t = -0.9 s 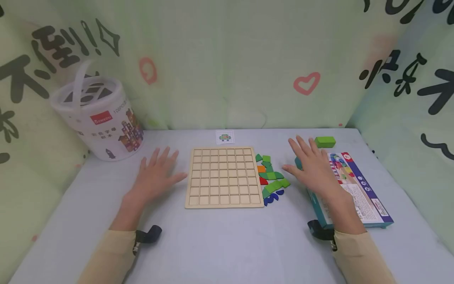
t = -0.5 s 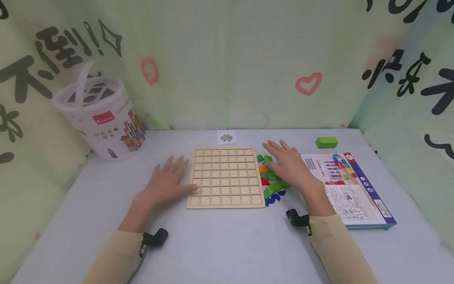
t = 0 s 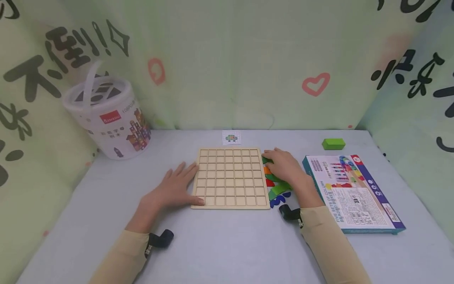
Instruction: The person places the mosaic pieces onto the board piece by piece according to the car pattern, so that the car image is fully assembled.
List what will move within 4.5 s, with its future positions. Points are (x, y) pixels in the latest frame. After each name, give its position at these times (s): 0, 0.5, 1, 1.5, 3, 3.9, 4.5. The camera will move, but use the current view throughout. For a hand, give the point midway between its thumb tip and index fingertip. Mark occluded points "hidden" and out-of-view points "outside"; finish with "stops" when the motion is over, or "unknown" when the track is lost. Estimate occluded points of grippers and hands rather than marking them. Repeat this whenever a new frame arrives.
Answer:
dark green quarter-circle tile: (265, 159) (267, 163) (246, 157) (221, 165) stops
light green square tile: (274, 161) (274, 161) (274, 161) (274, 161) (275, 164) (243, 162) (229, 166)
right hand: (270, 158) (272, 159) (253, 155) (229, 161) (283, 162) (250, 160) (236, 163)

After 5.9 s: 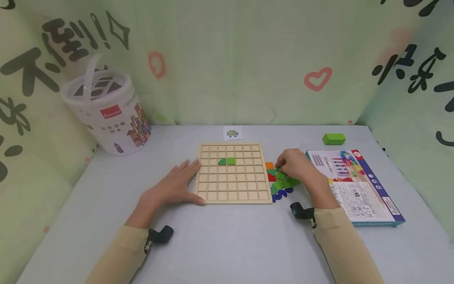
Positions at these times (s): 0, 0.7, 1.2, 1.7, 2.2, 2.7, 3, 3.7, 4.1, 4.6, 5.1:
dark green quarter-circle tile: (278, 169) (268, 160) (244, 160) (238, 161) stops
dark green quarter-circle tile: hidden hidden hidden hidden hidden hidden hidden hidden (271, 170) (241, 161) (212, 167)
right hand: (283, 167) (272, 157) (249, 157) (243, 160) (242, 159) (244, 160) (263, 159) (277, 171) (276, 169) (245, 161) (220, 164)

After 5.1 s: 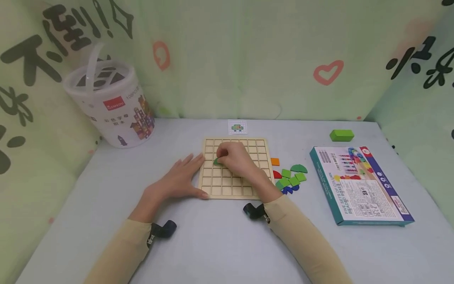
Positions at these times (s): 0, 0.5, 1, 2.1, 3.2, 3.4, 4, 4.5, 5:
light green square tile: (286, 173) (286, 173) hidden (260, 161) (226, 164) stops
orange square tile: (275, 162) (275, 162) (275, 162) (275, 162) (275, 162) (275, 162) (275, 162) (273, 161) (236, 162)
right hand: (224, 159) (228, 166) (270, 163) (265, 158) (236, 165) (237, 166) (282, 160) (280, 159) (244, 160)

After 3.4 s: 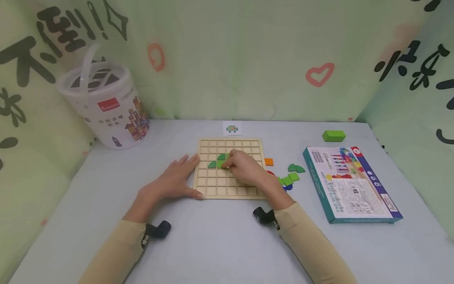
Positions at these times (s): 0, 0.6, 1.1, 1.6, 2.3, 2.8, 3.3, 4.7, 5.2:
orange square tile: (269, 162) (269, 162) (267, 161) (230, 162) stops
red quarter-circle tile: (271, 174) (271, 174) (271, 174) hidden hidden (270, 172) (256, 162) (239, 164) (239, 164)
right hand: (232, 166) (276, 160) (274, 159) (238, 160) (246, 166) (273, 171) (261, 160) (276, 180) (279, 182)

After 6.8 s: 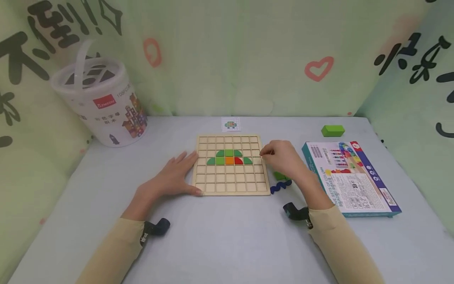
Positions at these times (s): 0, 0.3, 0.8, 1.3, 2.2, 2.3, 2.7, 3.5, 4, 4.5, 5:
dark green quarter-circle tile: hidden hidden (287, 161) (281, 166) (226, 166) (217, 166) (211, 171) stops
dark green quarter-circle tile: (300, 164) (300, 164) (300, 164) (300, 164) (300, 164) (300, 164) (300, 164) (297, 164) (296, 163) (287, 164) (281, 166)
right hand: (267, 158) (283, 168) (291, 161) (285, 164) (232, 163) (223, 163) (215, 167) (268, 163) (295, 163) (288, 162) (285, 166)

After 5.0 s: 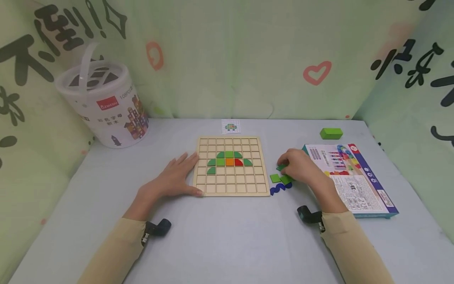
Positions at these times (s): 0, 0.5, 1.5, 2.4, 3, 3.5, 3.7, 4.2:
dark green quarter-circle tile: (281, 167) (272, 163) (267, 161) (271, 166) stops
right hand: (285, 167) (276, 165) (265, 162) (217, 170) (218, 164) (215, 166) (216, 168) (218, 170)

